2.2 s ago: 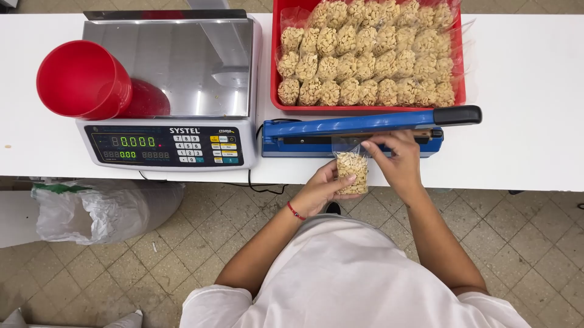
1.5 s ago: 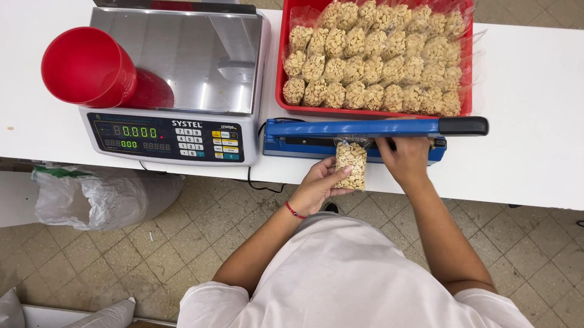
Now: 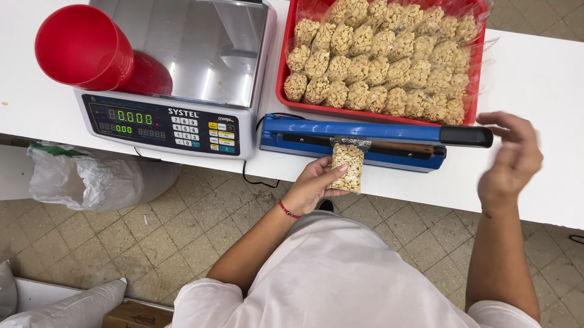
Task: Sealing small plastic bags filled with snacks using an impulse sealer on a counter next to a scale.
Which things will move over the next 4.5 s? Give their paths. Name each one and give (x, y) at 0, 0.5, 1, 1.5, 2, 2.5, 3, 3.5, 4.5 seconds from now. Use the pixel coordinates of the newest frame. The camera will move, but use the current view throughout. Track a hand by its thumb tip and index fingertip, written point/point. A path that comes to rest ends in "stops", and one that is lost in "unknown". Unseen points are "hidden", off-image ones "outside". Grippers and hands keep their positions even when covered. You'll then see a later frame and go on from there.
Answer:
blue impulse sealer arm with black handle: (376, 131) (363, 137) (362, 136) (361, 136) (361, 135) (379, 133) stops
right hand: (513, 143)/(497, 115) (427, 141)/(421, 133) (427, 142)/(419, 134) (427, 141)/(419, 135) (428, 140)/(421, 133) (467, 146)/(457, 128) (367, 170)/(354, 144) (368, 169)/(352, 144) (364, 135)/(382, 124)

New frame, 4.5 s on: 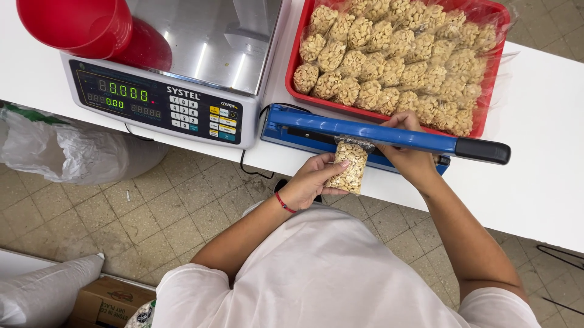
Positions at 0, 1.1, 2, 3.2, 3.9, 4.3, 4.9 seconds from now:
small clear bag of peanuts: (349, 166) (348, 165) (361, 171) outside hidden hidden outside
small clear bag of peanuts: (359, 3) (359, 3) (359, 3) (359, 3) (378, 1) outside (418, 183)
left hand: (348, 163)/(348, 163) (349, 165)/(348, 163) (367, 199)/(383, 160) outside outside outside (471, 167)/(455, 157)
right hand: (374, 137)/(393, 128) (370, 137)/(386, 119) (457, 165)/(461, 165) (486, 131)/(486, 130) (488, 136)/(486, 135) (498, 136)/(498, 134) (505, 191)/(485, 177)

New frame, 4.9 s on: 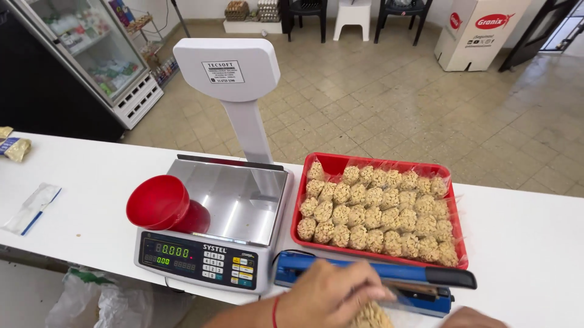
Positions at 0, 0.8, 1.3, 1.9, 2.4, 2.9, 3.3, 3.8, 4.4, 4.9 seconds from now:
blue impulse sealer arm with black handle: (376, 271) (376, 271) (376, 271) (376, 271) (376, 271) (376, 271) (376, 271) (376, 271) (376, 271) (361, 280)
small clear bag of peanuts: (370, 315) (339, 313) (345, 310) (339, 312) outside (347, 307) stops
left hand: (384, 297)/(383, 290) (331, 313)/(333, 303) (334, 308)/(335, 304) (328, 306)/(332, 304) outside/(359, 318) (349, 321)/(348, 306) (346, 318)/(347, 305) (344, 317)/(345, 304) (340, 315)/(344, 304) (340, 315)/(344, 303)
right hand: (496, 327)/(475, 313) (351, 315)/(348, 311) (358, 317)/(357, 305) (348, 319)/(348, 313) (355, 323)/(356, 322) (360, 280)/(362, 285) (366, 277)/(373, 281) (351, 325)/(331, 286) (453, 289)/(452, 286) (426, 291)/(420, 274)

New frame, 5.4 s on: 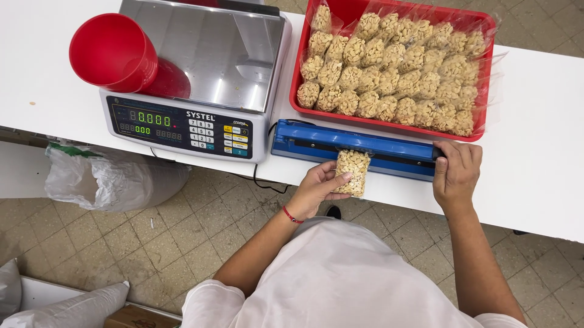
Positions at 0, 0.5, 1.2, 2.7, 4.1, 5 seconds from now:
blue impulse sealer arm with black handle: (370, 144) (371, 144) (371, 143) (389, 138) stops
small clear bag of peanuts: (351, 172) (352, 170) (353, 170) (348, 171) (348, 176) outside
left hand: (348, 177)/(351, 167) (349, 176)/(351, 167) (350, 176)/(351, 167) (351, 176)/(348, 167) (355, 197)/(352, 168) (348, 12)/(337, 12)
right hand: (442, 158)/(435, 144) (441, 159)/(435, 145) (443, 157)/(437, 143) (376, 174)/(361, 149) (400, 165)/(402, 169) (408, 198)/(401, 191)

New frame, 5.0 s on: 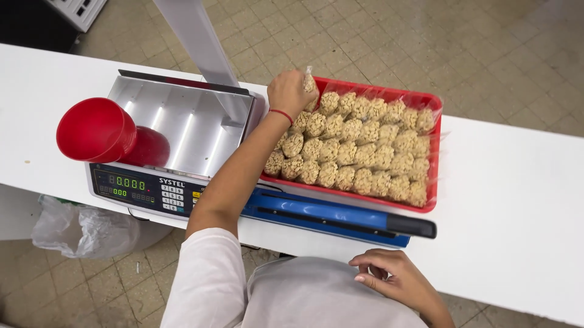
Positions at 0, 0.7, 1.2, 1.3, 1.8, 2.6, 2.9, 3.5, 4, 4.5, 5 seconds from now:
small clear bag of peanuts: (309, 88) hidden hidden hidden (296, 106) stops
small clear bag of peanuts: (328, 102) (332, 101) (330, 88) (327, 116) (301, 271) (300, 253) (306, 251) (301, 262) (328, 244) (326, 245) (324, 248)
left hand: (310, 94)/(299, 95) (325, 91)/(337, 70) (334, 64)/(340, 32) (330, 90)/(333, 58) (295, 272)/(310, 255) (286, 251)/(295, 234) (296, 254)/(298, 247) (284, 309)/(302, 252) (331, 250)/(336, 245) (329, 249)/(332, 247) (326, 252)/(330, 246)
right hand: (356, 277)/(351, 268) (361, 260)/(355, 250) (329, 281)/(323, 268) (325, 279)/(317, 260) (295, 287)/(309, 254) (309, 257)/(313, 255) (309, 257)/(314, 250) (307, 266)/(308, 266) (339, 219)/(348, 221) (348, 220)/(350, 224) (328, 261)/(312, 218)

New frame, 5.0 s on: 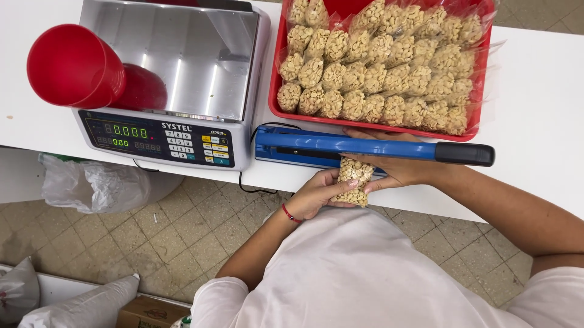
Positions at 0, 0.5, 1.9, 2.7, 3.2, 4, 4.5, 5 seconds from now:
blue impulse sealer arm with black handle: (374, 147) (374, 147) (355, 150) (356, 149) (370, 143) stops
right hand: (362, 192)/(341, 149) (360, 198)/(353, 153) (417, 161)/(411, 146) (417, 161)/(411, 147) (441, 190)/(441, 187) (369, 203)/(350, 154) (399, 156)/(401, 152) (376, 147)/(390, 129)

